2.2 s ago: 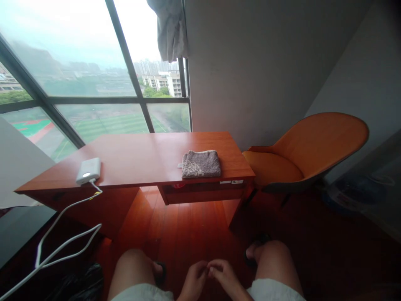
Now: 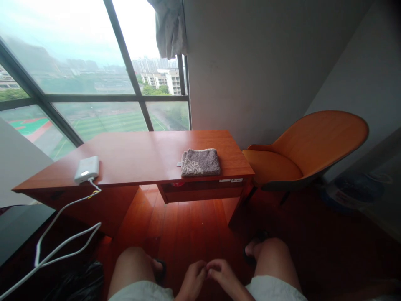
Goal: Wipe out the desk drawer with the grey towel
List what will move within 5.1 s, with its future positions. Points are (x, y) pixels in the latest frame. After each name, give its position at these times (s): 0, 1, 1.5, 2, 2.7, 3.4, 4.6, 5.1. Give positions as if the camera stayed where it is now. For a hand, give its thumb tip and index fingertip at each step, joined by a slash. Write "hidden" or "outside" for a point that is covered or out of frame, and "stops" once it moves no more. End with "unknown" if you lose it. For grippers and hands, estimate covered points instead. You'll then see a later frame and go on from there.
left hand: (206, 269)/(209, 276) (212, 268)/(211, 273) (213, 270)/(211, 274) (212, 267)/(212, 276) (210, 261)/(208, 271) (210, 261)/(209, 271) (211, 268)/(208, 272) (213, 168)/(212, 156)
right hand: (209, 273)/(206, 270) (209, 267)/(212, 268) (209, 268)/(211, 269) (209, 266)/(212, 269) (209, 263)/(210, 273) (208, 263)/(208, 274) (209, 269)/(209, 270) (215, 254)/(215, 253)

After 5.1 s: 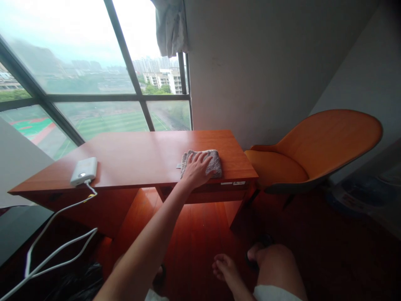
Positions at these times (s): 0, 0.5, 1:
left hand: (215, 171)/(213, 158) (213, 187)/(214, 162) (213, 186)/(214, 162)
right hand: (216, 261)/(215, 259) (215, 206)/(217, 206) (214, 208)/(216, 207)

